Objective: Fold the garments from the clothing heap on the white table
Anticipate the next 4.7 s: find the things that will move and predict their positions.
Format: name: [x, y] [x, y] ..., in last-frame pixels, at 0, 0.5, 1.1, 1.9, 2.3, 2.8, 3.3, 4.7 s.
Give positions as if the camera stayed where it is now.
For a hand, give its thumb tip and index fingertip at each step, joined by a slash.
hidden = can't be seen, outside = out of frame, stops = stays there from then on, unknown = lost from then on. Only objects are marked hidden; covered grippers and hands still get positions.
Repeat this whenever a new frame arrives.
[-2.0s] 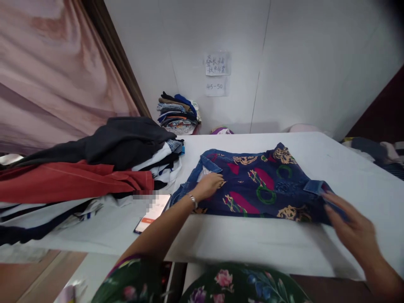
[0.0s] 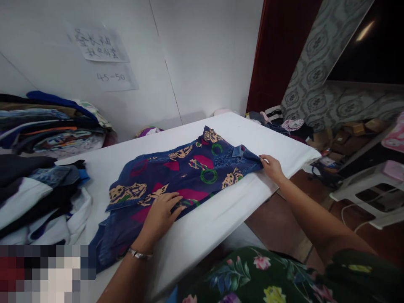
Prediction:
navy patterned shirt with denim trim: [182, 181] [183, 183] [188, 178] [186, 180] [189, 179] [191, 178] [191, 178] [195, 181]
left hand: [185, 207]/[185, 200] [172, 191]/[175, 190] [172, 158]/[168, 161] [161, 205]/[161, 203] [134, 215]/[132, 210] [121, 223]/[121, 218] [115, 231]/[109, 235] [108, 249]/[114, 240]
right hand: [261, 160]/[258, 159] [248, 170]/[241, 166] [233, 152]/[237, 155] [237, 157]/[237, 154] [232, 155]/[235, 155] [229, 155]/[233, 159] [220, 156]/[224, 158] unknown

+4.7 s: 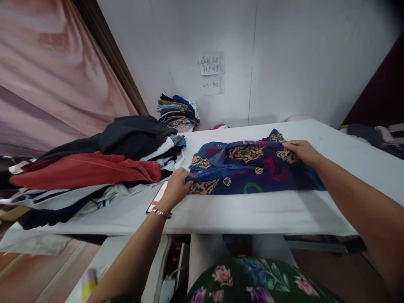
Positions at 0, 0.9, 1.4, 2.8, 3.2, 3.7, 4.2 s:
navy patterned shirt with denim trim: [249, 168] [253, 185] [252, 178] [248, 178] [251, 178] [245, 183] [246, 166]
left hand: [190, 181]/[193, 179] [182, 222]/[186, 222] [181, 224]/[186, 223] [178, 222]/[184, 222] [179, 221]/[188, 216] [180, 215]/[188, 210] [183, 178]/[188, 178]

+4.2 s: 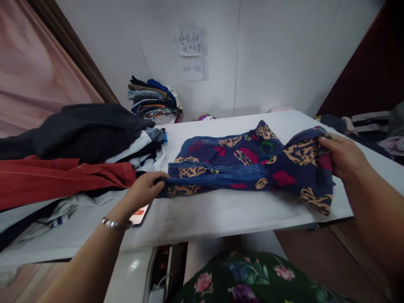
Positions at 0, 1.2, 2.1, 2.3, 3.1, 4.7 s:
left hand: [163, 182]/[170, 181] [204, 174]/[208, 166] [187, 179]/[188, 174] [175, 170]/[171, 167] [190, 171]/[188, 164] [193, 175]/[190, 167]
right hand: [314, 140]/[313, 137] [281, 145]/[281, 141] [302, 171]/[300, 173] [304, 172]/[304, 172] [295, 170]/[296, 174] [288, 135]/[287, 137]

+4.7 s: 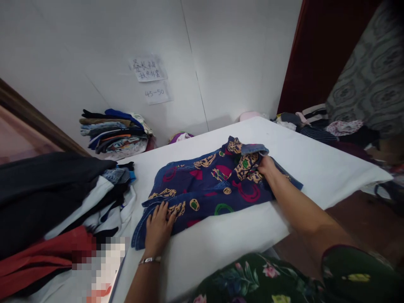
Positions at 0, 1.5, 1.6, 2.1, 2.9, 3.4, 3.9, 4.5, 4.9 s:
navy patterned shirt with denim trim: [210, 187] [216, 184] [217, 183] [218, 186] [217, 188] [219, 188] [219, 185] [228, 188] [220, 188]
left hand: [173, 212]/[169, 203] [191, 181]/[189, 182] [188, 186]/[183, 194] [180, 186]/[174, 192] [162, 201]/[160, 205] [161, 209]/[160, 202] [159, 240]/[167, 221] [173, 251]/[186, 230] [185, 220]/[181, 206]
right hand: [256, 147]/[256, 149] [256, 188]/[251, 184] [256, 188]/[251, 185] [259, 189]/[255, 185] [260, 181]/[254, 179] [265, 191]/[255, 191] [275, 203]/[263, 191] [292, 187]/[281, 182] [272, 193]/[260, 188]

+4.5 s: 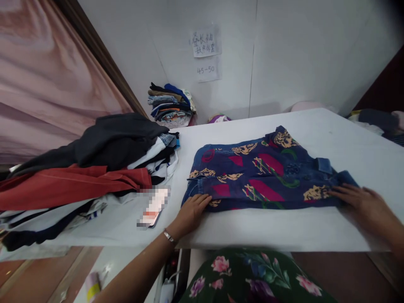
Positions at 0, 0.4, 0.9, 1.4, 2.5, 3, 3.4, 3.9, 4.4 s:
navy patterned shirt with denim trim: [260, 177] [252, 174] [244, 173] [243, 171] [253, 180] [247, 179] [243, 179] [247, 176] [244, 183]
left hand: [199, 209]/[212, 197] [212, 190]/[211, 178] [201, 192]/[209, 190] unknown
right hand: [348, 202]/[332, 192] [314, 199]/[299, 189] [367, 180]/[356, 185] [364, 189]/[359, 188] [299, 195]/[296, 180] [296, 153]/[291, 150] [274, 126]/[281, 126] [304, 158]/[300, 143] [280, 158]/[283, 154]

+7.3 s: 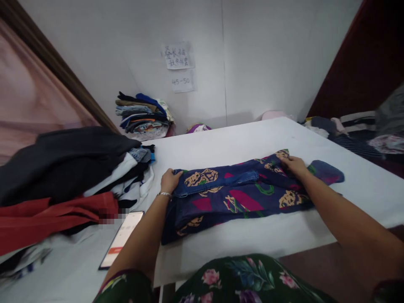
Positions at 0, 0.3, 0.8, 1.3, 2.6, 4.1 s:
left hand: [181, 172]/[175, 174] [180, 176]/[174, 175] [195, 188]/[192, 179] [193, 187]/[191, 179] [190, 188]/[189, 180] [219, 204]/[212, 195]
right hand: [279, 158]/[281, 163] [280, 163]/[284, 167] [269, 166]/[269, 158] [275, 159]/[270, 158] unknown

